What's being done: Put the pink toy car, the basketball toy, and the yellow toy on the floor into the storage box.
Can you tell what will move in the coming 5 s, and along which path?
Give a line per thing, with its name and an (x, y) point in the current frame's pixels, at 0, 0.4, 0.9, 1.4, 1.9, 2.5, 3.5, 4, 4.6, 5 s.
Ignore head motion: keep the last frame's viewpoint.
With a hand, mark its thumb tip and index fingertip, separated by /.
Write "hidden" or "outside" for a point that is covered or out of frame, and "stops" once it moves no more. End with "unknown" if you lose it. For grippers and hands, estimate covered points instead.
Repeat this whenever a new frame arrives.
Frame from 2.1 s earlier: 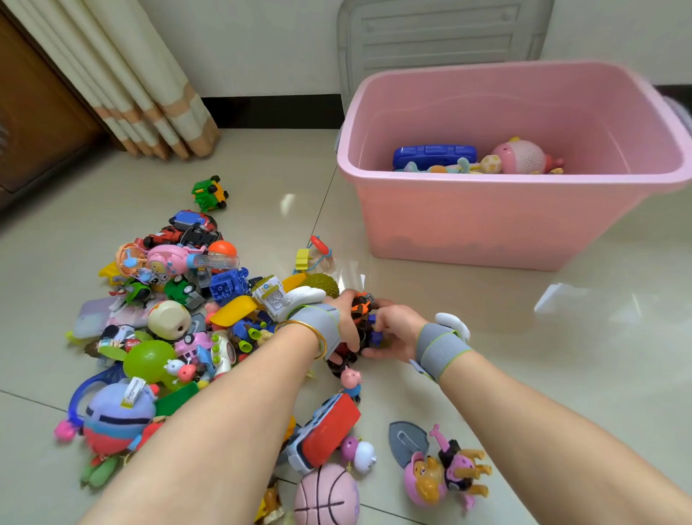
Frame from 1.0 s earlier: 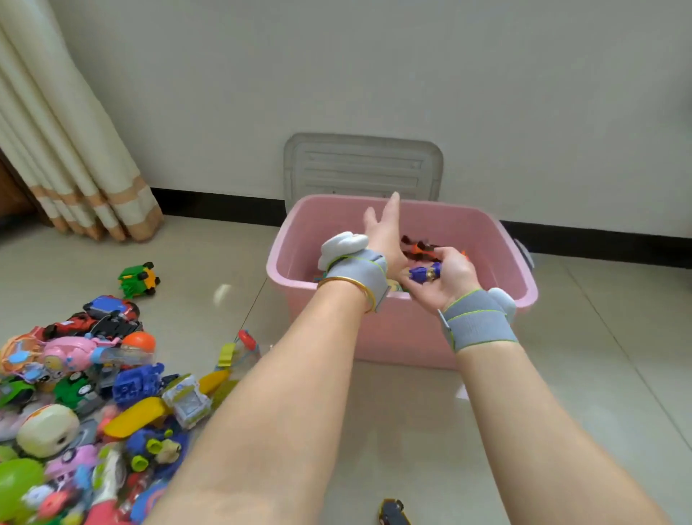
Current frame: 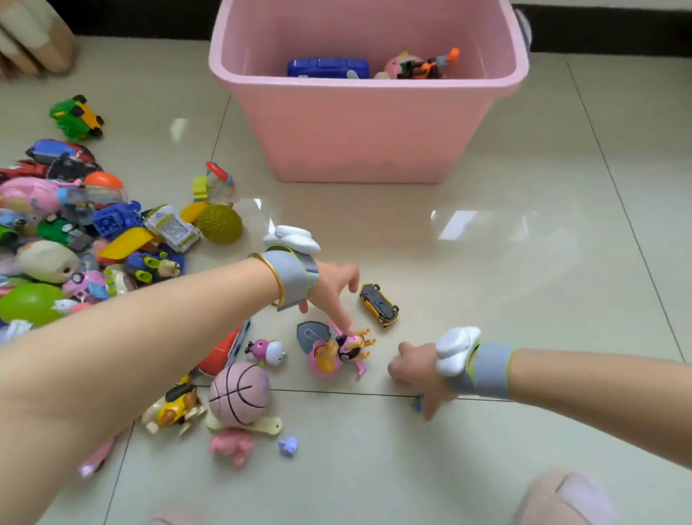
pink puppy figure: (338, 352) (339, 352) (323, 303) (321, 85) (297, 50) stops
yellow and black toy car: (378, 304) (378, 304) (371, 295) (348, 101) hidden hidden hidden hidden hidden hidden
red and white toy bus: (224, 349) (224, 349) (224, 349) (224, 349) (224, 349) (224, 349) (246, 323) (255, 312) (212, 75) (259, 69)
gray toy shield: (313, 334) (313, 334) (313, 334) (313, 334) (313, 334) (313, 334) (309, 328) (304, 316) (253, 44) hidden
small pig doll in blue: (266, 279) (266, 279) (266, 279) (266, 279) (266, 279) (264, 284) hidden hidden (276, 69) (295, 54)
small white and purple doll: (266, 351) (266, 351) (266, 351) (266, 351) (266, 351) (266, 351) (266, 351) (288, 308) (309, 163) (324, 62)
left hand: (354, 336)/(351, 293) (351, 361)/(348, 316) (351, 300)/(341, 285) (300, 27)/(313, 49) (262, 19)/(289, 40) (227, 289)/(222, 265) (282, 353)/(271, 297) (284, 307)/(254, 278) (206, 9)/(186, 32) outside
right hand: (427, 410)/(410, 379) (404, 347)/(405, 342) (369, 310)/(382, 287) (335, 77)/(289, 75) (348, 5)/(322, 53) (261, 282)/(269, 256) (310, 339)/(312, 316) (292, 314)/(285, 310) (244, 26)/(244, 22) outside/(295, 6)

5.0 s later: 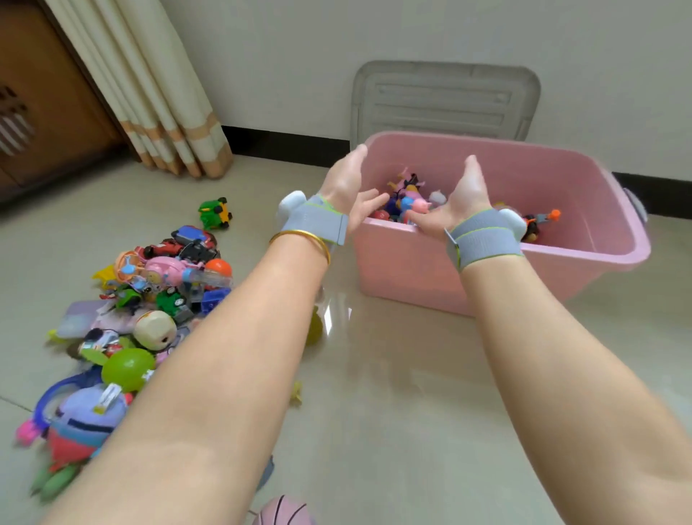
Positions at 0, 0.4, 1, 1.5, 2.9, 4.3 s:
pink toy basketball: (284, 513) (284, 513) (277, 507) outside (274, 334) (460, 180)
yellow toy digger: (236, 451) (236, 451) (236, 451) (236, 451) (255, 382) hidden
red toy trumpet: (195, 407) (195, 407) (195, 407) (195, 407) (225, 332) hidden
yellow puppy figure: outside outside (219, 500) (229, 476) (261, 424) hidden
left hand: (367, 148)/(365, 161) (258, 311)/(265, 318) outside/(253, 479) (254, 522)/(266, 459) (270, 368)/(256, 340) (429, 190)/(403, 136)
right hand: (461, 150)/(421, 171) (299, 329)/(289, 332) (269, 519)/(276, 487) (283, 502)/outside (284, 308)/(261, 333) (503, 151)/(446, 182)

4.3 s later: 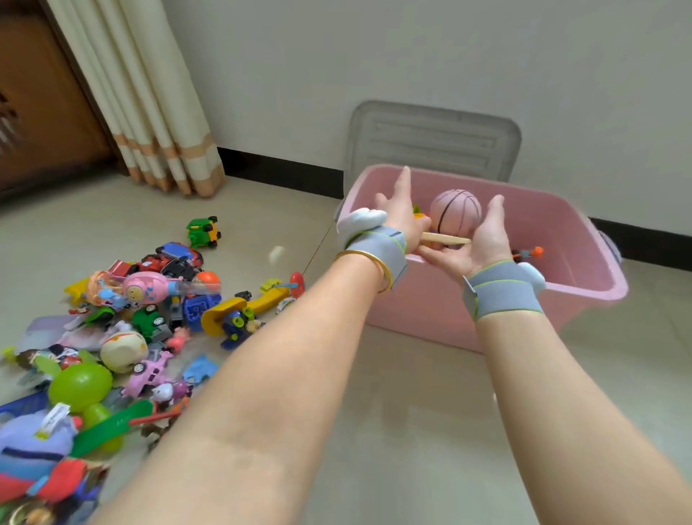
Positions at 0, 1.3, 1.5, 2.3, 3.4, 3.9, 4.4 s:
pink toy basketball: (455, 213) hidden hidden hidden hidden (481, 251) (481, 251)
yellow puppy figure: hidden outside outside outside outside (276, 507) (376, 277)
round pink toy car: hidden outside outside outside outside (209, 445) (324, 273)
small pink animal figure: outside outside outside outside outside (213, 495) (331, 229)
left hand: (425, 221)/(402, 170) outside outside outside outside (254, 428)/(247, 421) (329, 234)/(336, 233)
right hand: (495, 189)/(440, 215) outside outside/(213, 514) outside outside (275, 518)/(260, 493) (354, 264)/(354, 244)

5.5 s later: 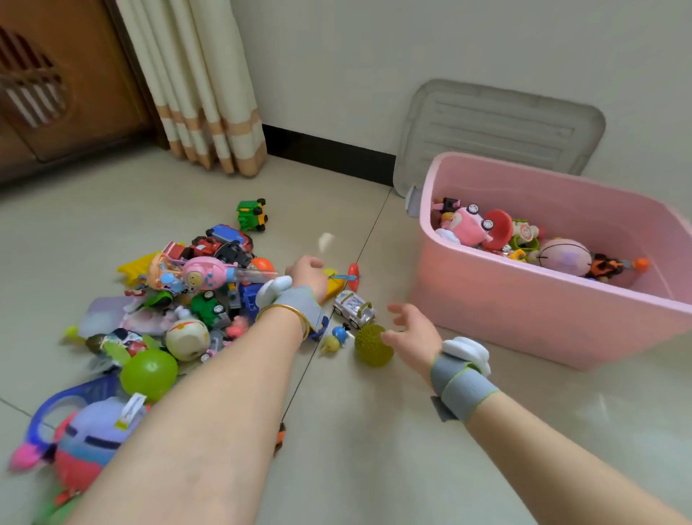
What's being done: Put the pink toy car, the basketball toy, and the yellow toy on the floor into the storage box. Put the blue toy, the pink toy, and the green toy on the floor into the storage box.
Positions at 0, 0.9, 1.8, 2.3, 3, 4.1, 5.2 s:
green spiky toy durian: (373, 345) (369, 356) (381, 289) (547, 204) (484, 249) stops
long yellow and blue toy: (333, 284) (334, 317) (346, 242) (485, 130) (465, 209) stops
white toy truck: (353, 308) (360, 318) (375, 243) (579, 154) (548, 248) hidden hidden
blue and red plush crab: (95, 442) (95, 442) (95, 442) (95, 442) hidden (164, 406) (247, 275)
green rabbit rattle: (149, 373) (149, 373) (149, 373) (149, 373) (149, 373) (149, 373) (287, 223)
orange puppy figure: (252, 441) (252, 441) (252, 441) (252, 441) (252, 441) (242, 400) (287, 299)
left hand: (317, 278)/(321, 268) (351, 351)/(336, 321) (373, 275)/(350, 259) (547, 164)/(486, 129) (244, 262)/(257, 255) (194, 402)/(143, 375) (279, 251)/(259, 240)
right hand: (384, 334)/(389, 306) (354, 333)/(354, 326) (375, 264)/(364, 258) (558, 173)/(549, 176) (315, 277)/(300, 262) (243, 414)/(246, 343) (275, 243)/(271, 252)

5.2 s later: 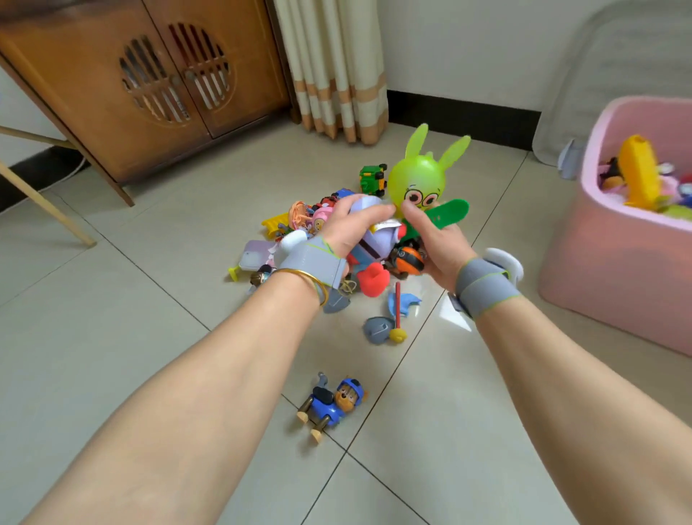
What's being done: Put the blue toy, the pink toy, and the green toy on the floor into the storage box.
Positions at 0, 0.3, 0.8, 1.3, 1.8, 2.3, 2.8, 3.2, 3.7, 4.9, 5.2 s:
blue and red plush crab: (371, 234) (539, 119) outside outside outside stops
green rabbit rattle: (416, 182) outside outside outside stops
orange puppy figure: (408, 259) (593, 158) outside hidden hidden hidden hidden hidden hidden hidden hidden
blue police puppy figure: (331, 404) (331, 404) (331, 404) (331, 404) (331, 404) (338, 412) (225, 367) (228, 382) (288, 355) (353, 320) (361, 310)
blue plastic stencil: (252, 325) (252, 325) (252, 325) (252, 325) (252, 325) (252, 325) (252, 325) (261, 323) (307, 307) (370, 275) (374, 265)
left hand: (405, 210)/(383, 202) (640, 53)/(558, 49) outside (614, 164)/(616, 142) (330, 333)/(331, 329) (352, 406)/(347, 363) (236, 338)/(212, 309) (240, 359)/(216, 317) (299, 335)/(274, 315) (365, 305)/(369, 295) (369, 289)/(376, 280)
right hand: (400, 204)/(394, 214) (613, 59)/(585, 82) outside outside (384, 321)/(372, 294) (365, 340)/(373, 319) (361, 330)/(357, 319) (340, 330)/(333, 306) (339, 324)/(347, 304) (361, 302)/(363, 282) (369, 283)/(371, 272)

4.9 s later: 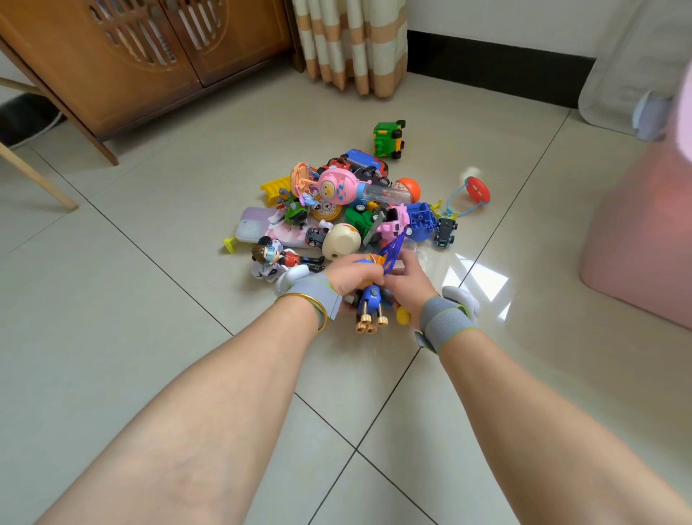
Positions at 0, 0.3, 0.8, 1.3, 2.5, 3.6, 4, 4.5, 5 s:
blue police puppy figure: (371, 303) (383, 293) outside outside hidden hidden hidden hidden hidden
blue plastic stencil: (394, 251) (398, 238) outside outside hidden hidden hidden hidden hidden
pink toy with clear tube: (337, 186) (337, 186) (337, 186) (337, 186) (337, 186) (342, 206) (340, 206) (353, 197) (371, 177)
red, blue and yellow rattle: (474, 193) (474, 193) hidden hidden (462, 186) (439, 234) (429, 237) (391, 219) hidden
left hand: (385, 285)/(390, 273) (392, 268)/(400, 257) outside outside (389, 157)/(395, 149) (355, 214)/(331, 199) (379, 225)/(321, 193) (376, 220)/(331, 189) (389, 201)/(352, 164)
right hand: (378, 280)/(381, 257) (390, 259)/(393, 247) outside outside (451, 183)/(462, 166) (449, 221)/(444, 216) (415, 217)/(438, 221) (384, 191)/(389, 196) (387, 181)/(384, 191)

